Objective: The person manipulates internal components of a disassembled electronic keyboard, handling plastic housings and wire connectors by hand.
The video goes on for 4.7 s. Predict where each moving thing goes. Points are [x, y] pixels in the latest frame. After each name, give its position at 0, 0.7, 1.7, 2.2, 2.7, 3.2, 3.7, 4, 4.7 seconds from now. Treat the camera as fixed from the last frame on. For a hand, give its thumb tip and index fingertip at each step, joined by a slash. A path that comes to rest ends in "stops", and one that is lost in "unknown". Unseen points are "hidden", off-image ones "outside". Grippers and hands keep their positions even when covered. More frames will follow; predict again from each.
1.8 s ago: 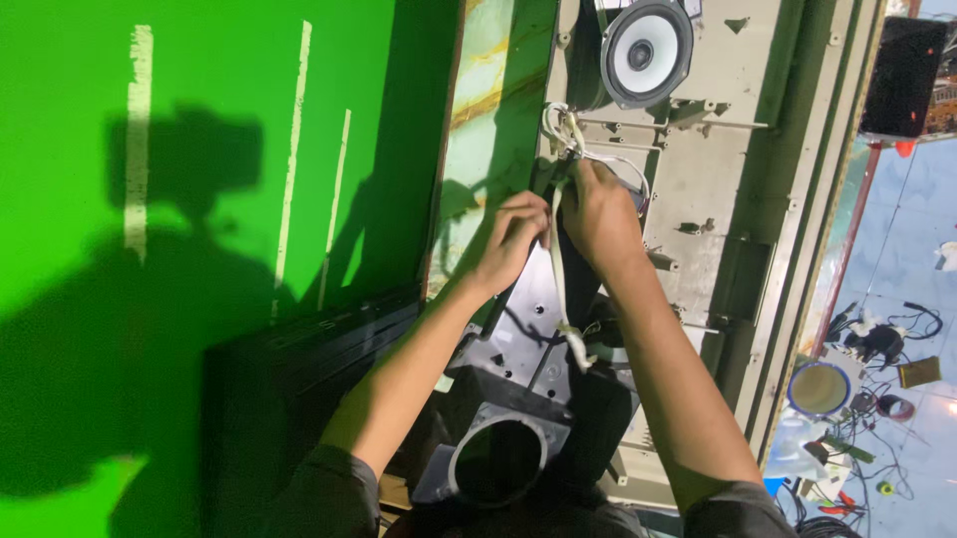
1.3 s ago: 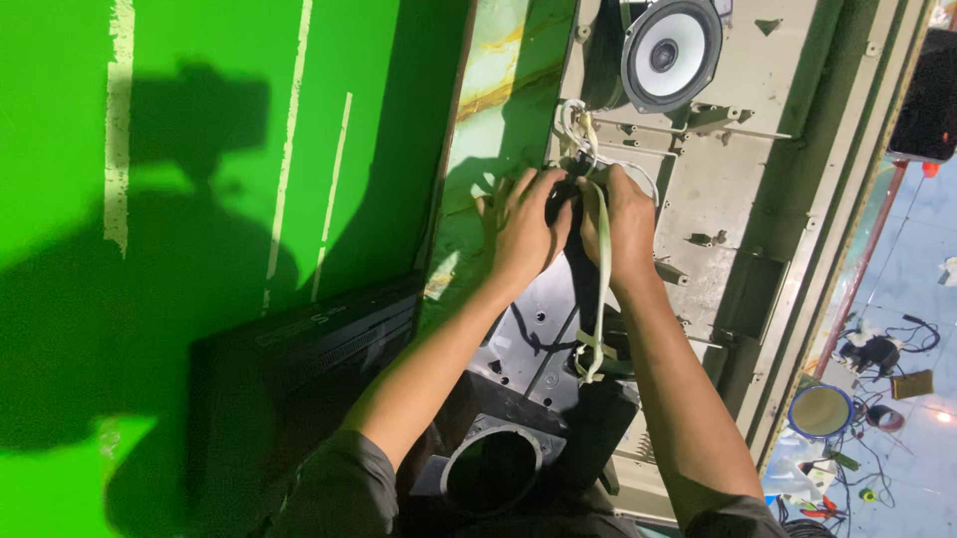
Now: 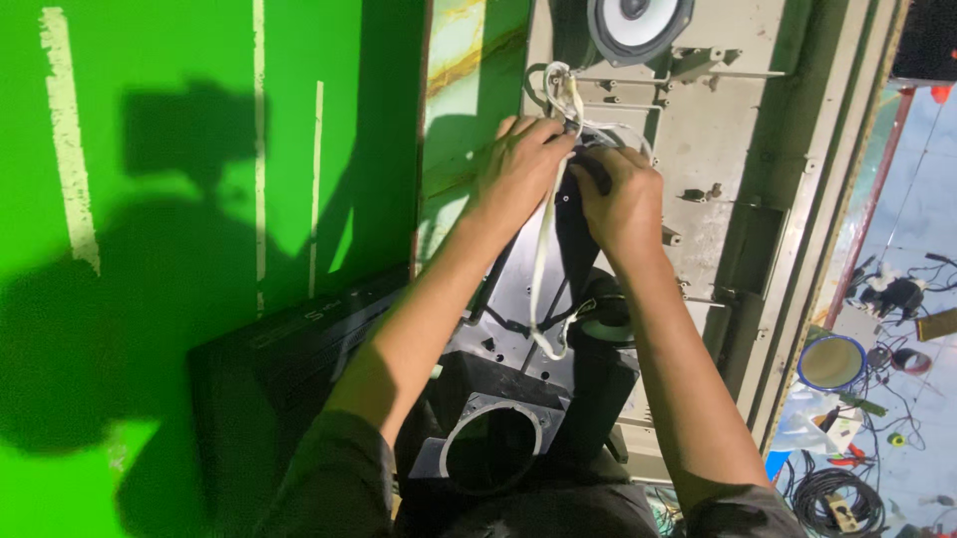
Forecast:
long white speaker cable: [544, 239] [522, 246] [526, 233] [532, 246] [531, 237] [541, 234] [540, 233] [545, 228] [533, 228]
left hand: [562, 151]/[572, 139] [568, 146]/[559, 135] [556, 168]/[569, 132] [573, 153]/[574, 152] [584, 153]/[583, 145] [571, 137]/[581, 125] [576, 146]/[578, 141] [587, 142]/[585, 127] [554, 141]/[553, 135]
right hand: [580, 168]/[586, 153] [578, 163]/[585, 157] [581, 163]/[589, 153] [606, 174]/[612, 161] [587, 184]/[614, 161] [584, 183]/[607, 175] [582, 186]/[602, 173] [586, 184]/[604, 169] [578, 189]/[600, 171]

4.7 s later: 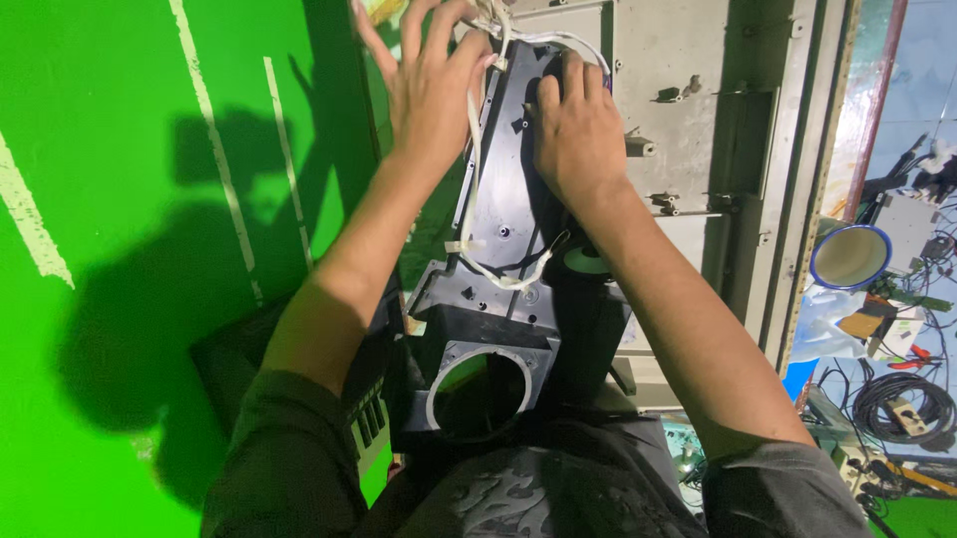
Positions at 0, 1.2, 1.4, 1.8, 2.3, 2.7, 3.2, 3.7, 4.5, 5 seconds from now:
black plastic speaker housing: [511, 273] [511, 273] [510, 269] [508, 265] [514, 276] [518, 271] [523, 308] [515, 308] stops
long white speaker cable: [476, 164] [483, 152] [483, 151] [529, 168] [710, 125] [721, 99] [705, 106] stops
left hand: [486, 62]/[483, 56] [467, 18]/outside [488, 26]/[485, 1] [525, 110]/[528, 109] [478, 358]/[441, 290] [467, 384]/[437, 339] [447, 472]/[415, 443] outside outside outside
right hand: [530, 114]/[552, 88] [537, 117]/[547, 92] [549, 117]/[551, 91] [533, 244]/[526, 206] [720, 232]/[712, 213] [730, 219]/[747, 183] [700, 432]/[701, 402] [710, 481]/[711, 469] outside outside

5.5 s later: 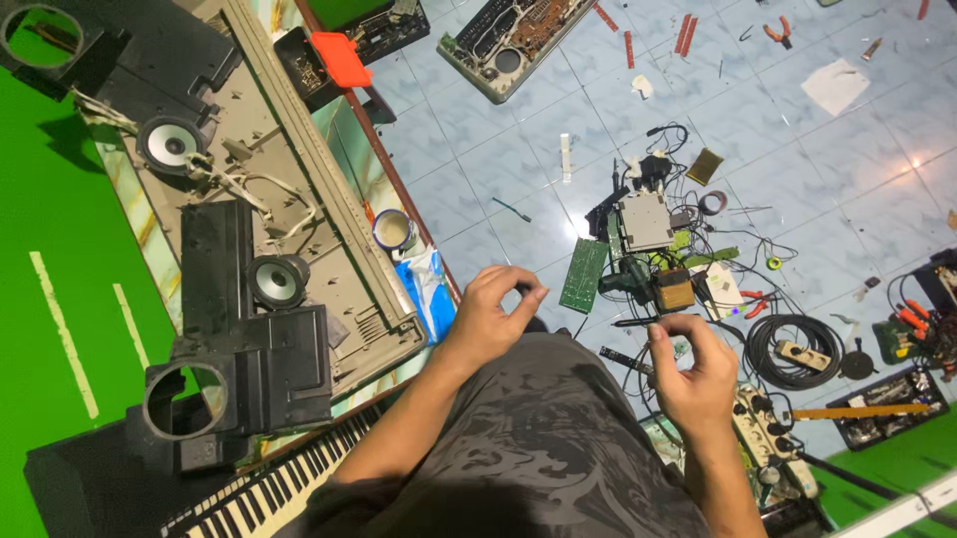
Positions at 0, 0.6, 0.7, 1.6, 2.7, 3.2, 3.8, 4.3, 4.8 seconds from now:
left hand: [539, 295]/[535, 290] [527, 99]/[526, 74] [505, 65]/[502, 39] outside outside outside outside [183, 55]/[183, 74] [206, 86]/[232, 103]
right hand: [655, 327]/[661, 327] [685, 109]/[686, 84] [669, 69]/[670, 48] outside outside outside outside outside outside

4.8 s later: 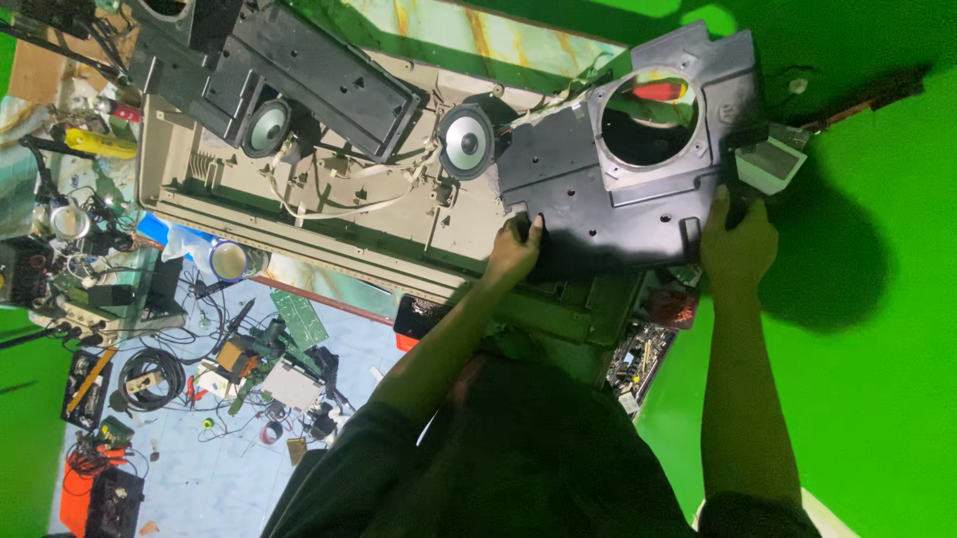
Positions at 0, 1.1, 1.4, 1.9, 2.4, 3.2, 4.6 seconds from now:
black plastic speaker housing: [628, 170] [610, 237] [582, 262] [571, 273] [554, 277] [553, 283] [549, 255]
white taped wire bundle: [550, 108] [550, 108] [550, 108] [550, 108] [550, 108] [550, 108] [534, 193]
left hand: [539, 221]/[527, 225] [500, 236]/[484, 235] [480, 253]/[463, 245] [475, 272]/[456, 260] [476, 286]/[436, 287] [566, 271]/[547, 218] [550, 203]/[555, 203]
right hand: [721, 190]/[743, 199] [674, 306]/[687, 316] [635, 329]/[641, 340] [628, 337]/[632, 336] [614, 340]/[620, 335] [608, 342]/[634, 351] [566, 223]/[588, 204]

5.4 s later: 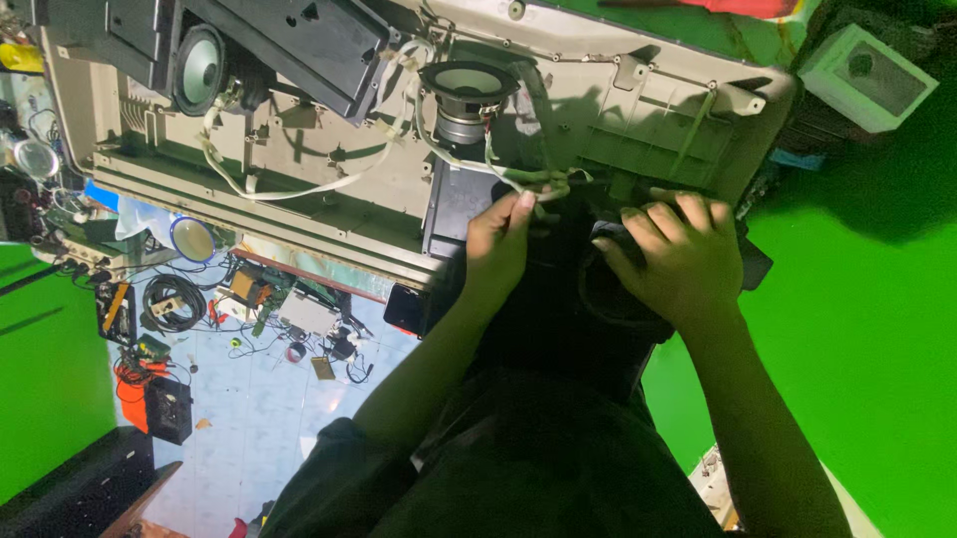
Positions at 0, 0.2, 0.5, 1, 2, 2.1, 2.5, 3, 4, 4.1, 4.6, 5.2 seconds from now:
white taped wire bundle: [535, 188] [554, 177] [570, 178] [565, 175] [550, 197] [553, 198] [559, 190] [555, 195] [550, 182] [549, 182] [553, 167] [552, 160]
left hand: [531, 197]/[547, 194] [517, 189]/[540, 210] [526, 169]/[563, 134] [539, 160]/[552, 147] [539, 193]/[546, 178] [550, 187]/[550, 180] [553, 186]/[554, 174] [549, 187]/[554, 177] [556, 181]/[555, 179] [555, 184]/[560, 173] [551, 158]/[555, 155] [553, 157]/[557, 152]
right hand: [598, 242]/[630, 218] [599, 242]/[632, 217] [600, 246]/[630, 221] [600, 241]/[634, 220] [584, 199]/[596, 190] [585, 201]/[609, 183] [586, 183]/[598, 178] [578, 196]/[605, 179] [570, 181]/[590, 167] [577, 182]/[601, 177] [572, 176]/[578, 173] [573, 178]/[584, 163]

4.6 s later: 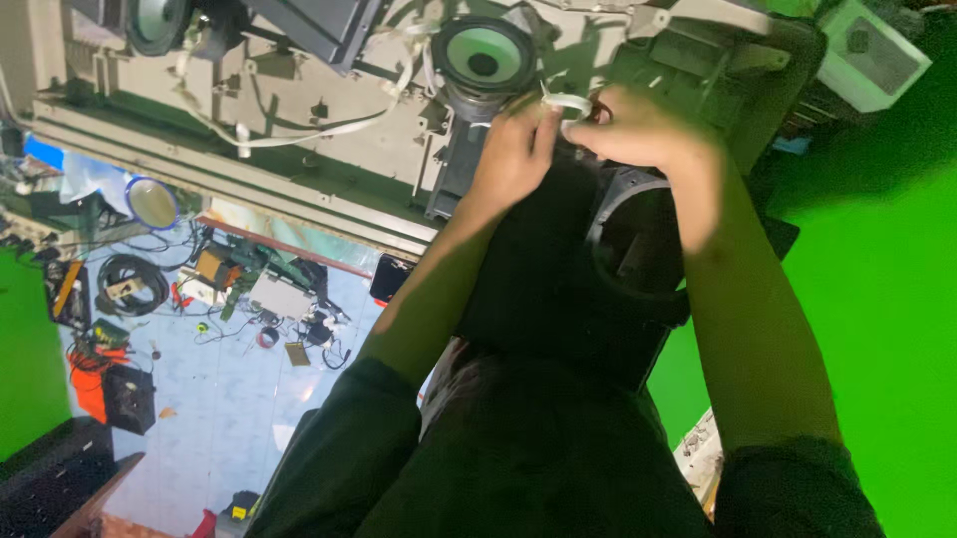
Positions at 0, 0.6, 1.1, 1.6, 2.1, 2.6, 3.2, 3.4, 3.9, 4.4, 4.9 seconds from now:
white taped wire bundle: [568, 105] [564, 106] [550, 107] [550, 97] [491, 124] [482, 111] [473, 110] [473, 108] [473, 98] [466, 109] [454, 102]
left hand: [555, 109]/[559, 106] [557, 107]/[560, 103] [529, 108]/[548, 97] [458, 95]/[472, 96] [474, 164]/[436, 131] [472, 162]/[438, 123] [469, 162]/[436, 108] [469, 164]/[435, 106] [470, 157]/[438, 106] [478, 155]/[441, 115] [479, 155]/[446, 118]
right hand: [574, 132]/[579, 131] [571, 140]/[582, 124] [597, 115]/[591, 112] [552, 102]/[555, 98] [479, 133]/[474, 118] [498, 126]/[493, 94] [475, 109]/[486, 109] [478, 98]/[489, 108] [481, 91]/[486, 102] [459, 124]/[470, 112] [447, 115]/[459, 107]

